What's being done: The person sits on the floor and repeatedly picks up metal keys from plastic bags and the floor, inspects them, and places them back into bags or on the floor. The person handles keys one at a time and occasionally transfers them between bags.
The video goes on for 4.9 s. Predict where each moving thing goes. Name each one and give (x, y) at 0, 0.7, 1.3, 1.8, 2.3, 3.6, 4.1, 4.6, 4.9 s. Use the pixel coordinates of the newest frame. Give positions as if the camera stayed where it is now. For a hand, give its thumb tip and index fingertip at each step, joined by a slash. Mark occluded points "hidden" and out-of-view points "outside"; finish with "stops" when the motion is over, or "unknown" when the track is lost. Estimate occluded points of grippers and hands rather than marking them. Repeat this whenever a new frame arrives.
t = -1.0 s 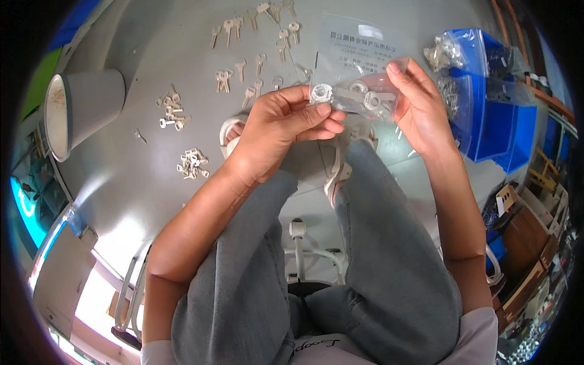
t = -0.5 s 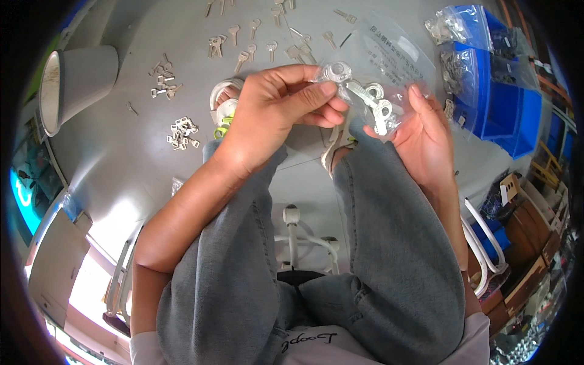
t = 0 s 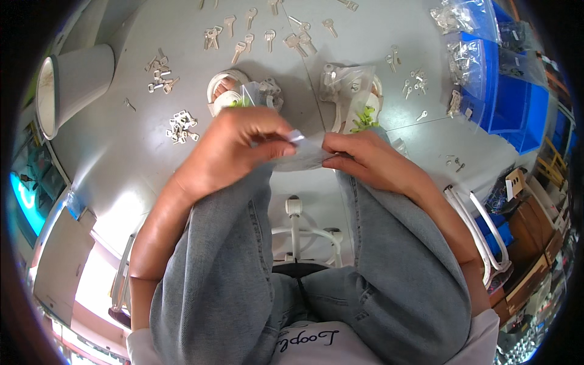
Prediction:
clear printed bag with a few keys: (303, 153) (313, 137) (321, 133) hidden hidden hidden hidden hidden hidden
clear printed bag of keys with white sticker: hidden (310, 113) (310, 113) (310, 113) (310, 123) (354, 83) (376, 97) (381, 87) (333, 114)
left hand: (285, 147)/(291, 139) (309, 141)/(307, 144) (305, 153)/(305, 148) (309, 150)/(309, 144) (302, 137)/(298, 138) (325, 123)/(328, 103) (303, 41)/(333, 55) (332, 72)/(346, 77) (302, 104)/(309, 106)
right hand: (329, 165)/(333, 156) (319, 131)/(324, 136) (331, 132)/(329, 129) (327, 133)/(328, 132) (318, 122)/(325, 121) (347, 118)/(346, 110) (398, 104)/(377, 72) (394, 92)/(393, 75) (339, 121)/(343, 105)

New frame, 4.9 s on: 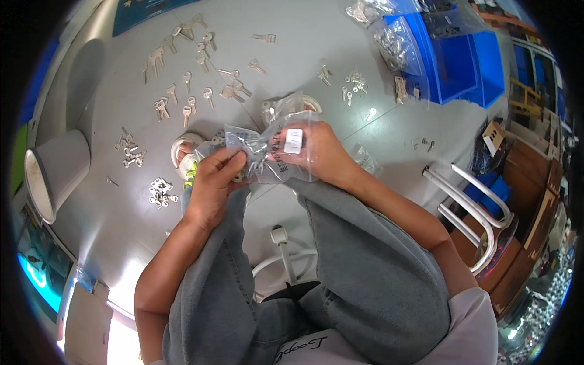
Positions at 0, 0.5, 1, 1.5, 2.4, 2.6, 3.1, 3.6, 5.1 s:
silver round-headed key: hidden hidden hidden hidden (281, 141) (261, 131) (218, 117) (208, 97) hidden
clear printed bag of keys with white sticker: (272, 151) (282, 158) (282, 157) (281, 155) hidden hidden (271, 150) stops
clear zip bag of keys labeled 1.8: (283, 108) (283, 108) (283, 108) (283, 108) (283, 108) (283, 108) (273, 110) (278, 76) (269, 97)
left hand: (241, 154)/(251, 152) (262, 163)/(268, 161) (267, 169)/(257, 163) (279, 168)/(275, 143) (281, 153)/(286, 141) (257, 141)/(262, 137) (220, 121)/(227, 124) (212, 104)/(224, 100) (277, 114)/(264, 119)
right hand: (277, 157)/(278, 141) (297, 169)/(298, 154) (289, 152)/(290, 150) (300, 157)/(297, 151) (277, 121)/(273, 116) (291, 90)/(288, 88) (287, 117)/(290, 115) (345, 43)/(309, 39) (280, 100)/(284, 103)

